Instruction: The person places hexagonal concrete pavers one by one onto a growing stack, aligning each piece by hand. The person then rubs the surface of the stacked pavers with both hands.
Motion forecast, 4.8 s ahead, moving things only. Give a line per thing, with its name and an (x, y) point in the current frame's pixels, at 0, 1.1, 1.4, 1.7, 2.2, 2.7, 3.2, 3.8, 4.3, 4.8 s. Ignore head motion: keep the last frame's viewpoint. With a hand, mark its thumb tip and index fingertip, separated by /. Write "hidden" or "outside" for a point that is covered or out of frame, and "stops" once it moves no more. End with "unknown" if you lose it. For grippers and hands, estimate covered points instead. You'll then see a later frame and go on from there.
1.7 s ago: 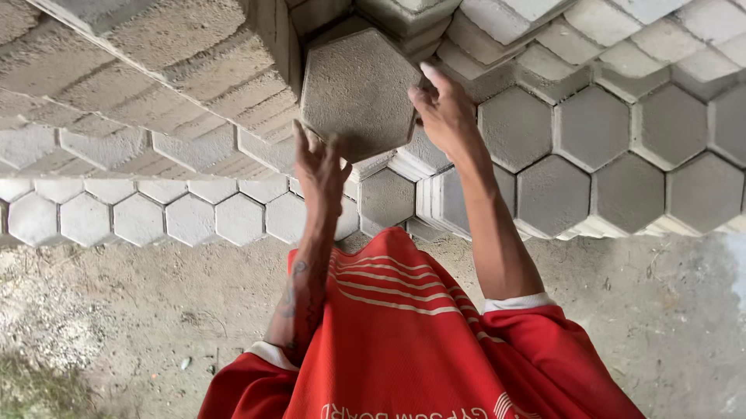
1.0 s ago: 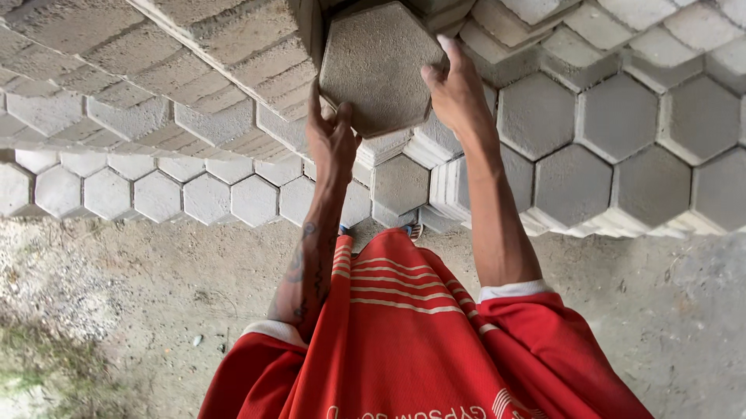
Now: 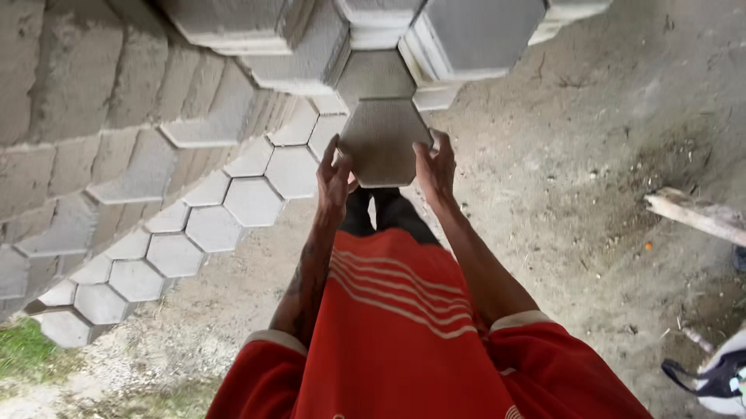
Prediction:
gray hexagonal concrete paver: (384, 142) (380, 92) (379, 82) (378, 86) (378, 86) (374, 89) (362, 105) stops
gray hexagonal concrete paver: (227, 14) (227, 14) (227, 14) (227, 14) (227, 14) (227, 14) outside outside (259, 5) (344, 93)
left hand: (347, 155)/(336, 136) (364, 130)/(374, 113) (364, 122)/(370, 103) (370, 125)/(370, 105) (374, 135)/(344, 113) (357, 125)/(351, 138) (264, 130)/(267, 103) (230, 97)/(201, 77) (266, 90)/(199, 79) (315, 147)/(268, 122)
right hand: (418, 143)/(431, 128) (392, 134)/(381, 111) (391, 131)/(379, 98) (391, 135)/(381, 103) (410, 117)/(410, 109) (407, 102)/(404, 107) outside outside outside (404, 98)/(411, 53)

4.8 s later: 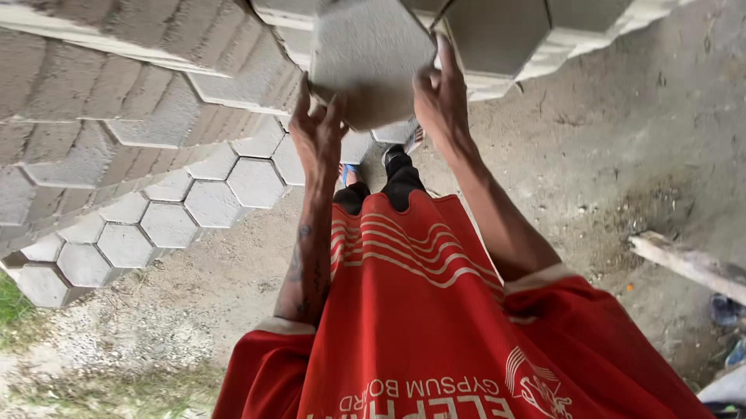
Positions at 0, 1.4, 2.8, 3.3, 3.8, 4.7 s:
gray hexagonal concrete paver: (371, 63) (402, 89) (389, 77) (389, 77) (389, 77) hidden
gray hexagonal concrete paver: hidden (296, 8) outside outside (344, 30) (401, 92)
left hand: (341, 96)/(299, 78) (386, 126)/(391, 104) (270, 70)/(281, 55) (300, 55)/(305, 53) (295, 55)/(310, 70) (380, 137)/(362, 93)
right hand: (424, 69)/(435, 31) (405, 137)/(408, 107) (322, 0)/(328, 7) outside outside (409, 136)/(429, 99)

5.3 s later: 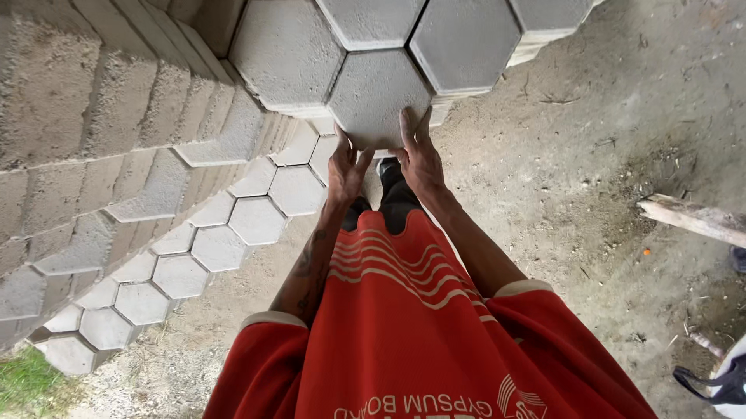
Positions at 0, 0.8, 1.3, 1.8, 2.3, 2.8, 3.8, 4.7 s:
left hand: (376, 146)/(340, 124) (339, 145)/(334, 134) (356, 132)/(340, 128) (408, 176)/(395, 167) (377, 256)/(366, 241) (298, 216)/(292, 196) outside outside
right hand: (387, 145)/(401, 111) (413, 129)/(424, 98) (423, 138)/(425, 110) (445, 139)/(438, 137) (427, 211)/(419, 196) (333, 194)/(330, 175) unknown

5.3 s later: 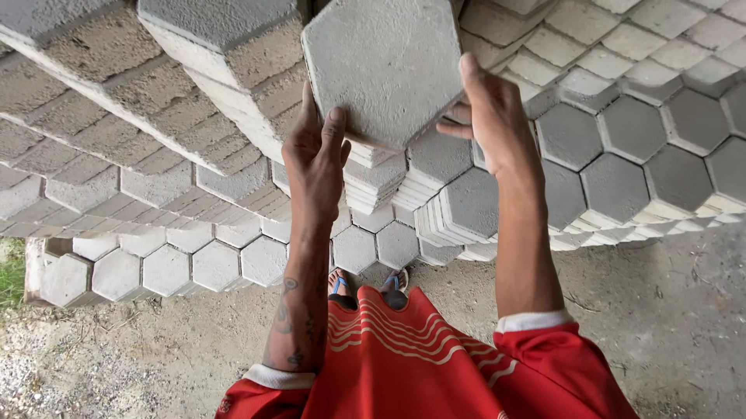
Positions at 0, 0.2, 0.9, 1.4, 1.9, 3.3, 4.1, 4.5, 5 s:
gray hexagonal concrete paver: (382, 64) (386, 70) (391, 70) (390, 99) (397, 224) (397, 234) (395, 227) stops
left hand: (337, 112)/(309, 81) (337, 114)/(337, 78) (335, 112)/(304, 60) (336, 140)/(311, 76) (356, 217)/(351, 196) (377, 234)/(377, 235) (372, 232)/(375, 235) (380, 242)/(375, 246) (364, 197)/(369, 193)
right hand: (463, 62)/(469, 103) (448, 89)/(445, 75) (452, 87)/(448, 83) (448, 114)/(464, 82) (432, 243)/(454, 226) (409, 242)/(408, 245) (415, 238)/(409, 240) (414, 250)/(412, 251) (412, 219)/(409, 216)

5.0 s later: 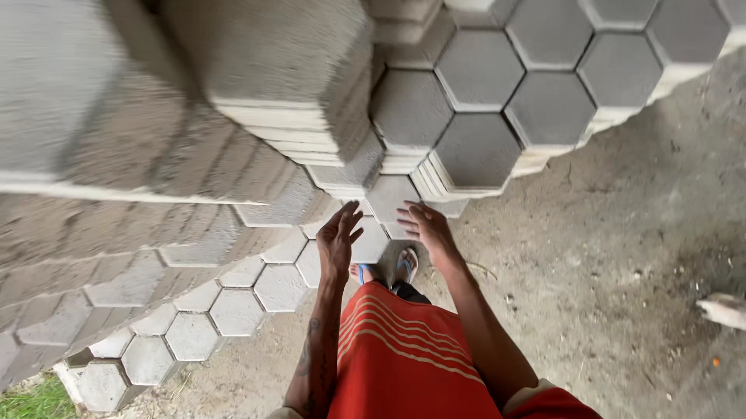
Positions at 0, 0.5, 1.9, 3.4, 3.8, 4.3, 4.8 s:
gray hexagonal concrete paver: (274, 41) (285, 17) (323, 100) (401, 234) (395, 205) (396, 195) (397, 198)
left hand: (350, 211)/(353, 200) (306, 188)/(263, 143) (304, 169)/(241, 160) (384, 243)/(369, 229) (383, 213)/(370, 198) (375, 209)/(381, 214) (377, 208)/(379, 206)
right hand: (411, 207)/(406, 202) (344, 55)/(332, 57) (417, 61)/(425, 51) (424, 224)/(431, 224) (418, 204)/(422, 201) (418, 201)/(413, 211) (419, 210)/(415, 214)

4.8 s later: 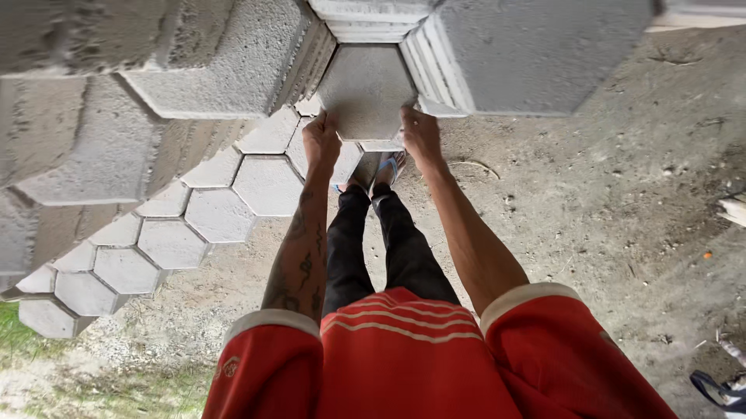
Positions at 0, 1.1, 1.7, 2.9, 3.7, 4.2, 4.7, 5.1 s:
gray hexagonal concrete paver: (367, 92) (369, 73) (369, 73) (369, 73) (369, 73) (369, 73) hidden hidden
gray hexagonal concrete paver: hidden hidden hidden hidden (370, 210) (370, 123) (369, 89) (368, 89)

